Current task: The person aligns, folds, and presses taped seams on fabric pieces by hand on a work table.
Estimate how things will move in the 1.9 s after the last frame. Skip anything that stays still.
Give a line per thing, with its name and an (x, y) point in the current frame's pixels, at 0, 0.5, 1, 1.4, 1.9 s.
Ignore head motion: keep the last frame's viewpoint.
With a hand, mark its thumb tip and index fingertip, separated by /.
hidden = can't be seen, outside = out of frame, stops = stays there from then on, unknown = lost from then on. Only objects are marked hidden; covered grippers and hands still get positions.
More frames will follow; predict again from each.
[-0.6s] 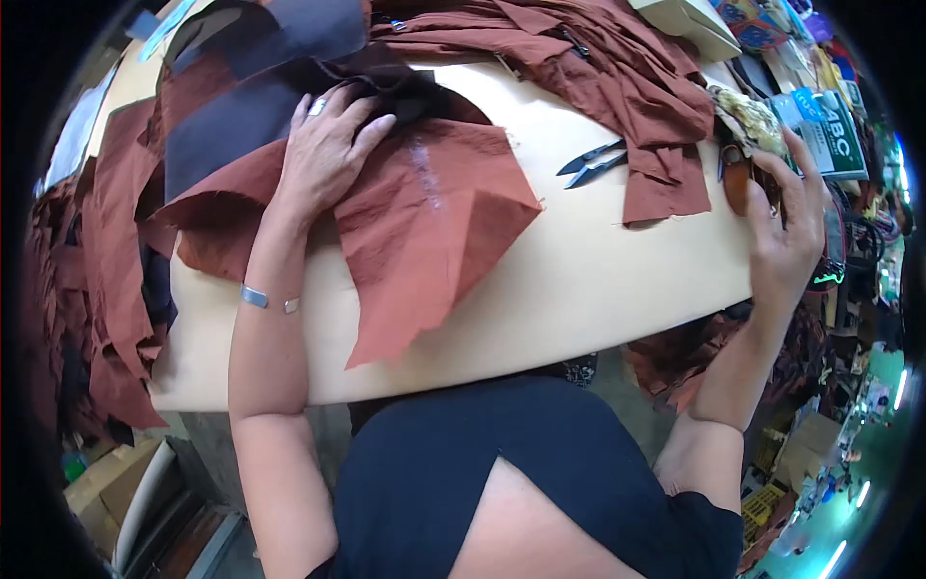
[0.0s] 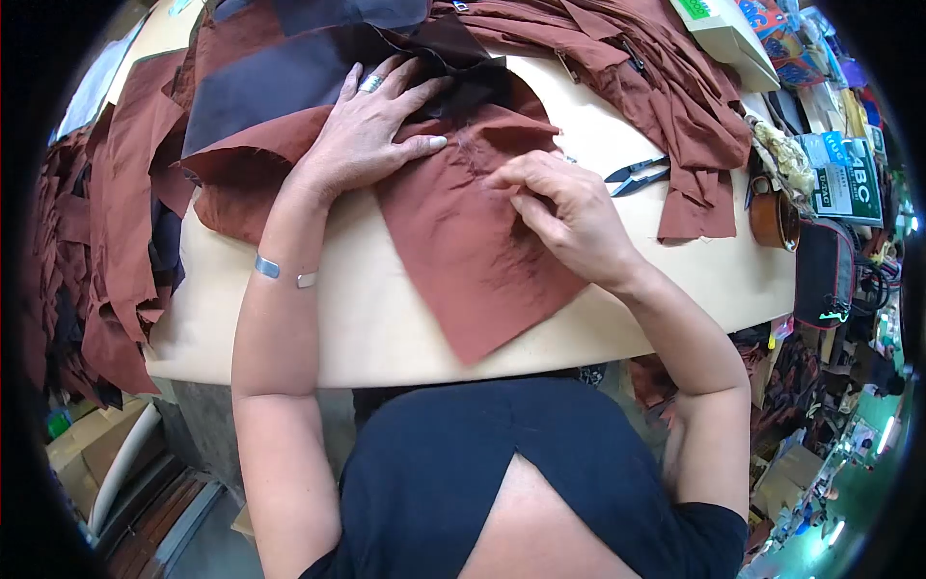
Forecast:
right hand: (520, 192)/(497, 178) (513, 181)/(480, 164) (514, 198)/(478, 187) (513, 233)/(478, 220) (515, 268)/(482, 248)

